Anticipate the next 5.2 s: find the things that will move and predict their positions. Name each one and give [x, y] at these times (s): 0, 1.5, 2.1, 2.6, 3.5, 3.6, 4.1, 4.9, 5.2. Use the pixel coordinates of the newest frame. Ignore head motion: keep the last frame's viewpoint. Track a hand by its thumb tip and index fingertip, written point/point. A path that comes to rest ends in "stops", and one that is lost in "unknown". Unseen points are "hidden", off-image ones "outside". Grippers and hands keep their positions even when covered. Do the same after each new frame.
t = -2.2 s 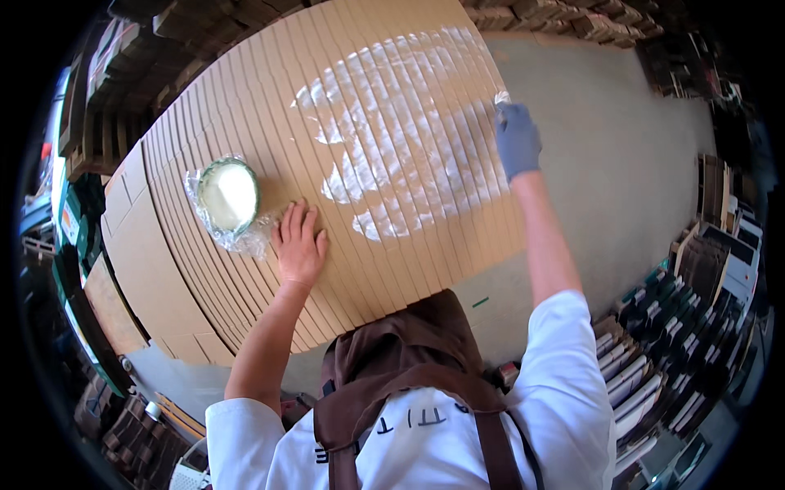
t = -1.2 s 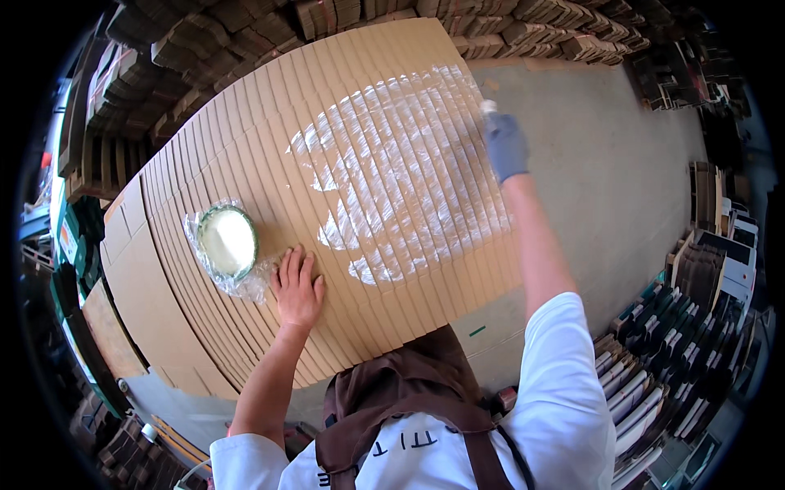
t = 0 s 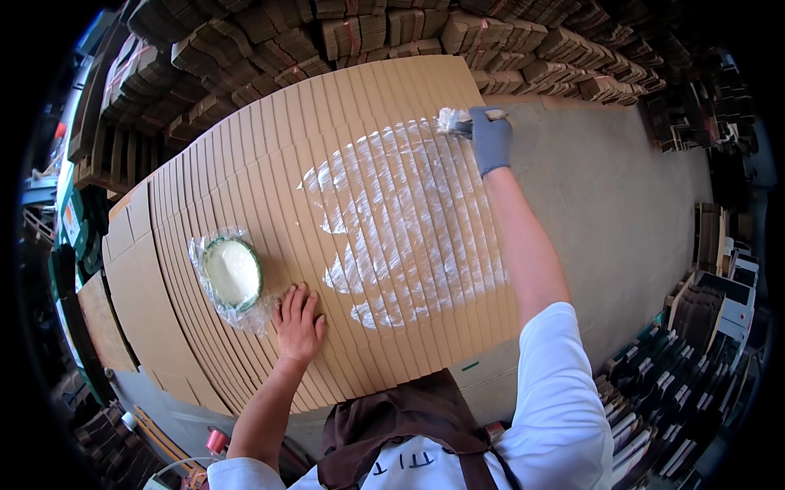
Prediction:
wooden-handled glue brush: [466, 120] [518, 130] [507, 126] [534, 183] [473, 287] [444, 280] [424, 262] [336, 300] [392, 247]
right hand: [479, 108]/[479, 114] [503, 133]/[503, 128] [499, 130]/[497, 125] [524, 184]/[525, 179] [475, 309]/[474, 300] [454, 300]/[451, 288] [443, 277]/[439, 267] [348, 320]/[336, 312] [399, 275]/[383, 263]

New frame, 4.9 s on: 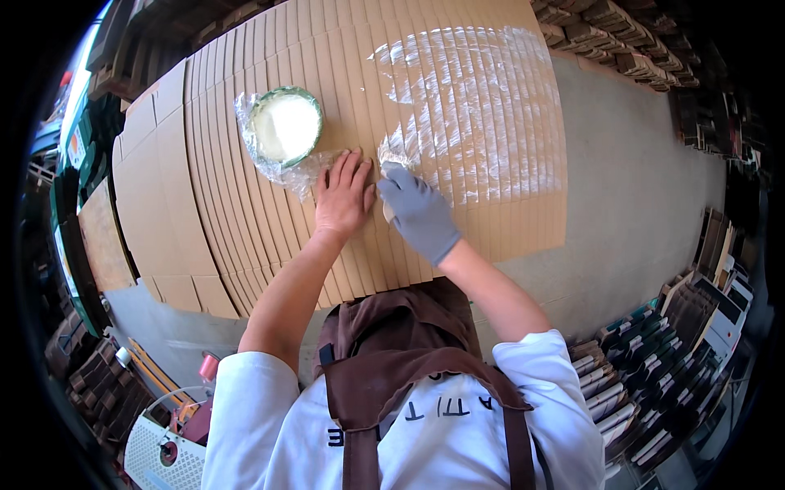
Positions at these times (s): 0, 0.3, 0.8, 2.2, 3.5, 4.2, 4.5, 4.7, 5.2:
wooden-handled glue brush: [391, 169] [456, 124] [457, 128] [412, 202] [473, 210] [523, 198] [511, 200] [491, 207] [528, 197]
left hand: [370, 189]/[365, 162] [370, 188]/[367, 162] [367, 185]/[362, 158] [361, 195]/[362, 175] [358, 196]/[360, 175] [355, 198]/[358, 176] stops
right hand: [400, 193]/[390, 181] [457, 154]/[445, 137] [443, 158]/[443, 142] [420, 214]/[422, 206] [461, 227]/[461, 217] [515, 207]/[519, 200] [509, 208]/[511, 201] [502, 212]/[504, 205] [520, 208]/[523, 199]

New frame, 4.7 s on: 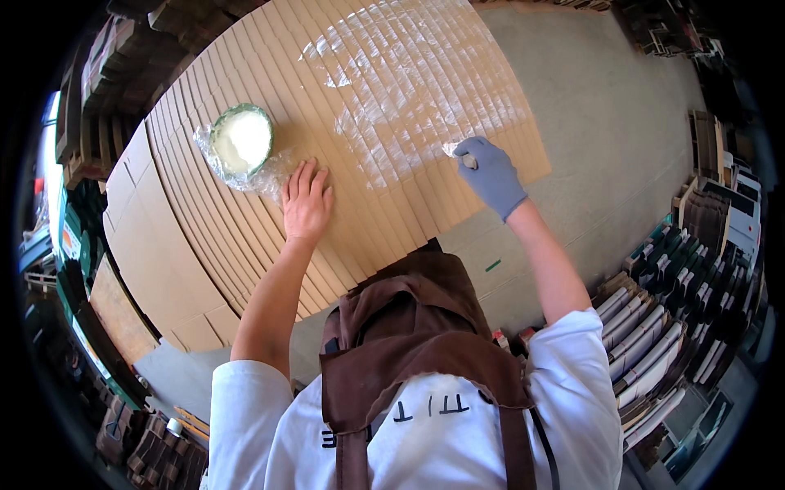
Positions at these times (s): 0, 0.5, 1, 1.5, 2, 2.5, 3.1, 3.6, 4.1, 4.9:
wooden-handled glue brush: [459, 153] [492, 133] [444, 134] [386, 139] [446, 81] [379, 116] [339, 102] [363, 116] [366, 96] [434, 46]
right hand: [471, 153]/[471, 147] [488, 145]/[489, 136] [448, 148]/[448, 137] [397, 155]/[395, 144] [447, 108]/[437, 94] [393, 131]/[386, 123] [353, 114]/[349, 110] [380, 136]/[373, 123] [365, 130]/[358, 121] [422, 68]/[417, 57]

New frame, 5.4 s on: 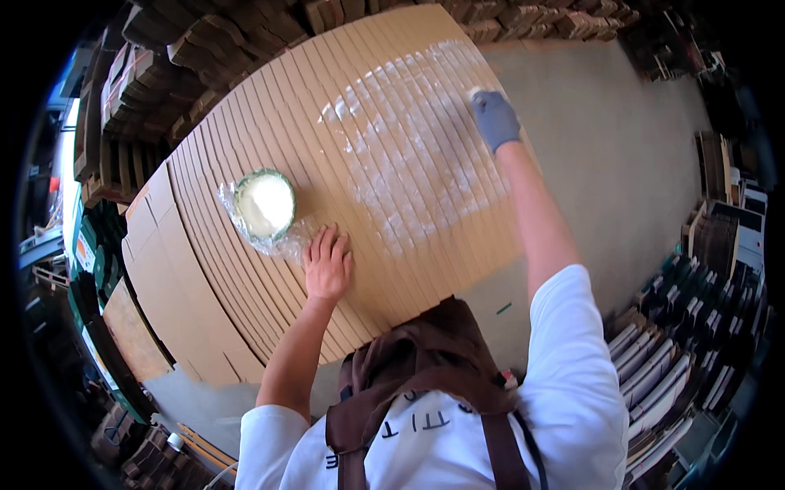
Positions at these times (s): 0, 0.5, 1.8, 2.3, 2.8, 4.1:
wooden-handled glue brush: [476, 97] [473, 184] [455, 185] [466, 198] [454, 230] [417, 198]
right hand: [469, 106]/[471, 104] [479, 184]/[476, 182] [452, 191]/[453, 190] [468, 208]/[465, 203] [468, 244]/[459, 239] [419, 221]/[412, 212]

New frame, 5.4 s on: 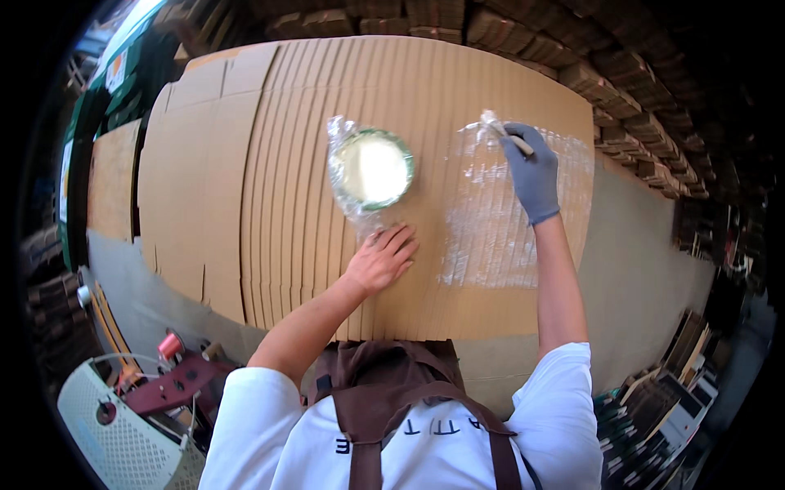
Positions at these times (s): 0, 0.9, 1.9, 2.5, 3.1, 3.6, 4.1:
wooden-handled glue brush: [504, 131] [421, 174] [452, 120] [487, 125] [528, 133] [554, 141] [561, 144]
right hand: [501, 148]/[502, 134] [446, 176]/[437, 168] [453, 142]/[452, 127] [497, 133]/[498, 125] [536, 130]/[535, 128] [562, 138]/[558, 138] [574, 143]/[570, 144]

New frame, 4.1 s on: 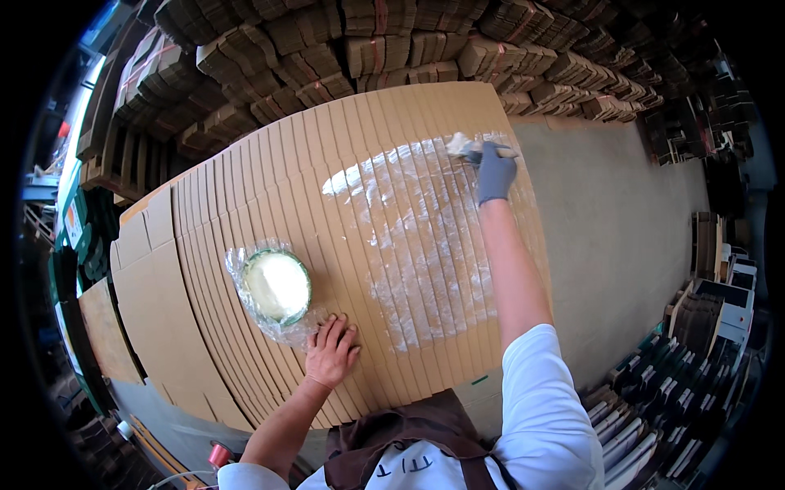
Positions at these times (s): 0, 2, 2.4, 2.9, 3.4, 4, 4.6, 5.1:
wooden-handled glue brush: [475, 148] [329, 204] [317, 200] [383, 164] [403, 166] [416, 158] [335, 199] [395, 186]
right hand: [488, 141]/[486, 142] [343, 224]/[331, 216] [332, 216]/[322, 205] [375, 174]/[376, 167] [412, 159]/[410, 159] [423, 151]/[421, 153] [351, 223]/[339, 207] [393, 205]/[388, 199]

